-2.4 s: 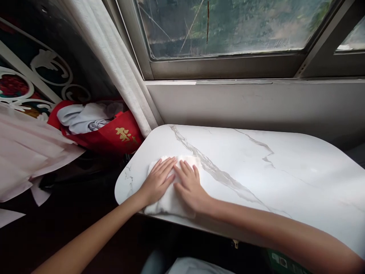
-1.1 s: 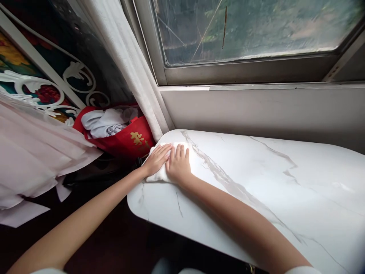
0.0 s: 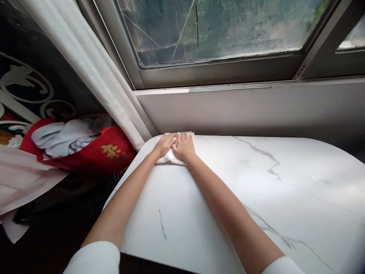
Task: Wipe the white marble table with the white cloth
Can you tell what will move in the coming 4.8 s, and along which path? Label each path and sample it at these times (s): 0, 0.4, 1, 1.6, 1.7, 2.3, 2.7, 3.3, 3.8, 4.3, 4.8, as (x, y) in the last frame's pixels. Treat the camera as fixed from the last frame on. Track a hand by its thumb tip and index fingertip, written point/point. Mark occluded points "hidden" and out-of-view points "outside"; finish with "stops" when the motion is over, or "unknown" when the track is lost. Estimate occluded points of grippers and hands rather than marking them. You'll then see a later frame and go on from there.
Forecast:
white cloth: (175, 148) (184, 158) (206, 246) (208, 151) (211, 149) (226, 184) outside (240, 155) (260, 161) (334, 268) (304, 184)
left hand: (174, 140)/(177, 135) (182, 149)/(185, 142) (202, 225)/(207, 200) (207, 143)/(210, 137) (209, 140)/(212, 135) (226, 171)/(226, 160) (264, 252)/(261, 217) (239, 145)/(239, 139) (261, 150)/(257, 142) (342, 251)/(317, 211) (306, 172)/(299, 158)
right hand: (174, 143)/(178, 134) (184, 152)/(186, 141) (204, 234)/(198, 199) (210, 146)/(209, 136) (212, 144)/(211, 134) (229, 177)/(226, 161) (264, 260)/(265, 225) (243, 148)/(239, 139) (264, 154)/(257, 143) (336, 253)/(335, 220) (305, 173)/(296, 159)

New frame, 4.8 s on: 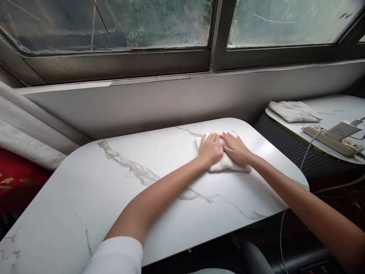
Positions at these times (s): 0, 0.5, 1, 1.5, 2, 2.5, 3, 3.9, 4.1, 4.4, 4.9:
white cloth: (223, 153) (231, 130) (258, 160) (239, 202) (168, 209) (119, 168) (125, 147) (189, 179) (187, 147) (187, 134) (210, 181)
left hand: (221, 144)/(218, 135) (231, 124)/(226, 118) (261, 152)/(252, 140) (242, 193)/(238, 173) (170, 202)/(176, 180) (120, 158)/(123, 149) (121, 141)/(123, 134) (188, 167)/(185, 153) (185, 140)/(184, 132) (185, 128)/(184, 123) (211, 169)/(204, 155)
right hand: (222, 145)/(218, 136) (232, 124)/(227, 119) (261, 154)/(253, 143) (244, 194)/(236, 174) (171, 204)/(176, 179) (119, 159)/(123, 150) (124, 141)/(123, 134) (191, 169)/(184, 154) (189, 141)/(185, 133) (190, 129)/(185, 123) (212, 172)/(205, 156)

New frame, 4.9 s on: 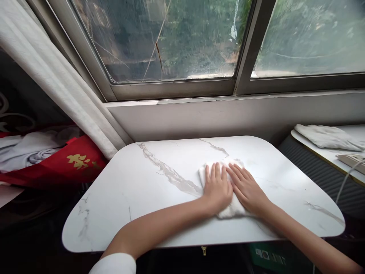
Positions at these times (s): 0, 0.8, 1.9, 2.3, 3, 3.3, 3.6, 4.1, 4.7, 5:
white cloth: (228, 190) (249, 151) (276, 204) (236, 154) (231, 164) (230, 203) (214, 210) (195, 150) (193, 154) (182, 192)
left hand: (230, 180)/(224, 166) (251, 145)/(245, 138) (278, 194)/(271, 177) (235, 146)/(234, 142) (231, 155)/(229, 148) (231, 192)/(232, 177) (212, 195)/(216, 180) (193, 141)/(194, 138) (192, 145)/(193, 141) (183, 178)/(185, 167)
right hand: (231, 183)/(225, 167) (252, 144)/(246, 139) (278, 197)/(270, 176) (238, 147)/(236, 142) (233, 157)/(230, 149) (232, 195)/(232, 174) (215, 199)/(214, 177) (195, 144)/(195, 138) (194, 149)/(194, 142) (183, 184)/(183, 168)

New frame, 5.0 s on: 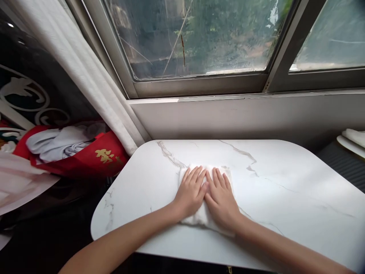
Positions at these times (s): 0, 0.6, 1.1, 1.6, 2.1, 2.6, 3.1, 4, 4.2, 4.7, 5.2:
white cloth: (205, 198) (183, 177) (171, 148) (138, 186) (133, 198) (175, 150) (178, 193) (205, 151) (210, 147) (229, 174) (267, 235)
left hand: (206, 183)/(208, 171) (181, 165)/(184, 156) (168, 141)/(172, 137) (139, 173)/(146, 163) (133, 183)/(141, 171) (173, 143)/(177, 138) (177, 181)/(179, 169) (205, 143)/(205, 138) (208, 139)/(209, 135) (229, 165)/(224, 154) (266, 222)/(257, 194)
right hand: (206, 189)/(205, 171) (183, 167)/(184, 155) (169, 142)/(172, 135) (136, 180)/(143, 163) (133, 186)/(139, 171) (173, 142)/(177, 137) (178, 187)/(177, 169) (208, 144)/(206, 137) (213, 139)/(211, 134) (233, 166)/(229, 155) (268, 222)/(259, 194)

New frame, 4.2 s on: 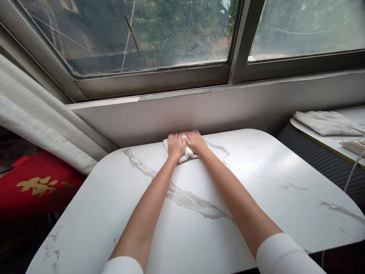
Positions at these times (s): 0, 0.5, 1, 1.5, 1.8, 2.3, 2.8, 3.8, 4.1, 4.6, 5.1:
white cloth: (185, 147) (205, 174) (243, 234) (223, 150) (237, 142) (295, 178) (290, 231) (221, 146) (228, 175) (220, 246) (190, 154)
left hand: (182, 138)/(182, 134) (204, 164)/(198, 153) (241, 220)/(232, 191) (220, 141)/(217, 136) (235, 135)/(230, 130) (296, 169)/(280, 154) (299, 223)/(283, 193) (220, 136)/(219, 132) (229, 161)/(223, 152) (217, 226)/(213, 196) (187, 143)/(189, 138)
right hand: (186, 139)/(184, 133) (208, 165)/(204, 153) (244, 219)/(232, 193) (224, 142)/(218, 135) (238, 135)/(231, 129) (297, 170)/(282, 154) (295, 221)/(288, 195) (224, 140)/(220, 132) (229, 167)/(224, 154) (218, 231)/(211, 201) (191, 146)/(191, 138)

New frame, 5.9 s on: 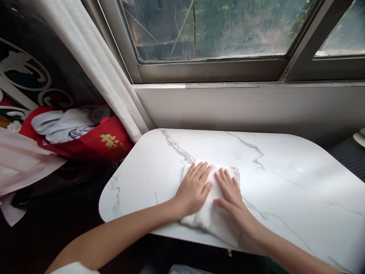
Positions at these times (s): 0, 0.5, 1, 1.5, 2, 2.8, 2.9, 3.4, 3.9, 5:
white cloth: (210, 200) (178, 182) (180, 138) (147, 159) (137, 209) (187, 146) (187, 155) (211, 229) (211, 146) (274, 225)
left hand: (210, 181)/(213, 167) (176, 167)/(178, 156) (178, 128)/(181, 125) (150, 148)/(156, 142) (140, 187)/(147, 173) (186, 137)/(186, 132) (186, 146)/(187, 139) (210, 218)/(210, 188) (212, 138)/(212, 132) (270, 215)/(270, 185)
right hand: (216, 196)/(213, 171) (181, 169)/(181, 155) (180, 131)/(184, 125) (148, 154)/(154, 142) (132, 205)/(142, 178) (190, 143)/(191, 132) (189, 152)/(190, 140) (217, 218)/(210, 189) (216, 139)/(213, 131) (279, 209)/(268, 185)

